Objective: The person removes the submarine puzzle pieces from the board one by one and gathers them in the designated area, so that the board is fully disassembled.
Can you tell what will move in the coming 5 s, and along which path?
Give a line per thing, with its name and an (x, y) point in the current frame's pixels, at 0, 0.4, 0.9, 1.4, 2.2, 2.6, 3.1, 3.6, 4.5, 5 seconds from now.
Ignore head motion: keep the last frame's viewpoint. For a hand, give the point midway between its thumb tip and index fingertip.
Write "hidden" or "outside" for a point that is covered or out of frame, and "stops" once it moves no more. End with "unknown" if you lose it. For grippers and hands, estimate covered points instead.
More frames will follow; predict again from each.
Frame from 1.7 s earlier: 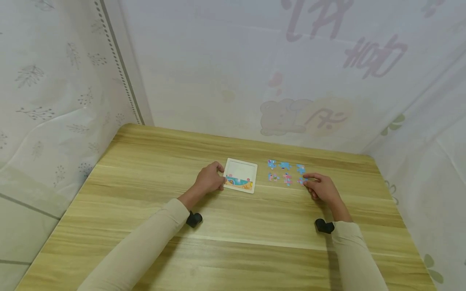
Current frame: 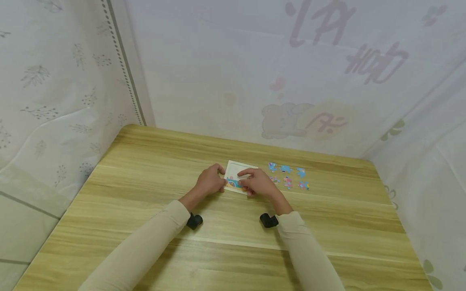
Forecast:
orange and blue corner puzzle piece: (231, 182) (231, 182) (230, 181) (231, 180) (233, 179) (256, 182) (272, 196) (274, 195) hidden hidden
right hand: (233, 180) (226, 180) (226, 181) (227, 180) (229, 180) (251, 184) (267, 197) (270, 195) (263, 186) (238, 183)

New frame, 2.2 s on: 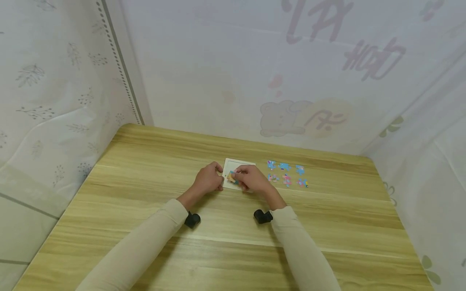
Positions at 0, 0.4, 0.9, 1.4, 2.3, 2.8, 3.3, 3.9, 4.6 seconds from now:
orange and blue corner puzzle piece: (232, 177) (254, 181) (271, 194) (273, 193) hidden hidden hidden hidden (273, 193)
turquoise edge puzzle piece: (238, 183) (238, 183) (238, 183) (238, 183) (238, 183) (238, 183) (237, 182) (237, 181) (267, 181)
right hand: (228, 178) (250, 182) (266, 195) (268, 193) (261, 184) (237, 182) (234, 184) (236, 186) (265, 186)

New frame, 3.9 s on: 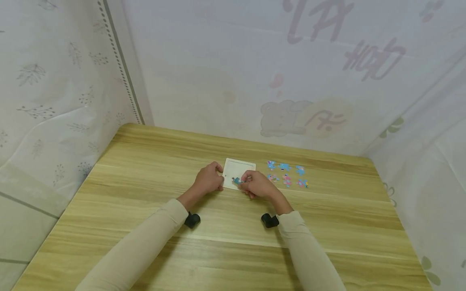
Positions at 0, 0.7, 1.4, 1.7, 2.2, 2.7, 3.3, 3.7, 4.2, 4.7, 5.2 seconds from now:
turquoise edge puzzle piece: (237, 181) (268, 181) (290, 198) stops
yellow-orange corner puzzle piece: (247, 183) (247, 183) (247, 183) (247, 183) (247, 183) (247, 183) (247, 183) (247, 183) (247, 183) (247, 183) (267, 184)
right hand: (236, 186) (265, 186) (290, 201) (289, 198) (288, 197) (288, 196) (273, 186) (253, 181) (243, 185) (244, 187) (265, 185)

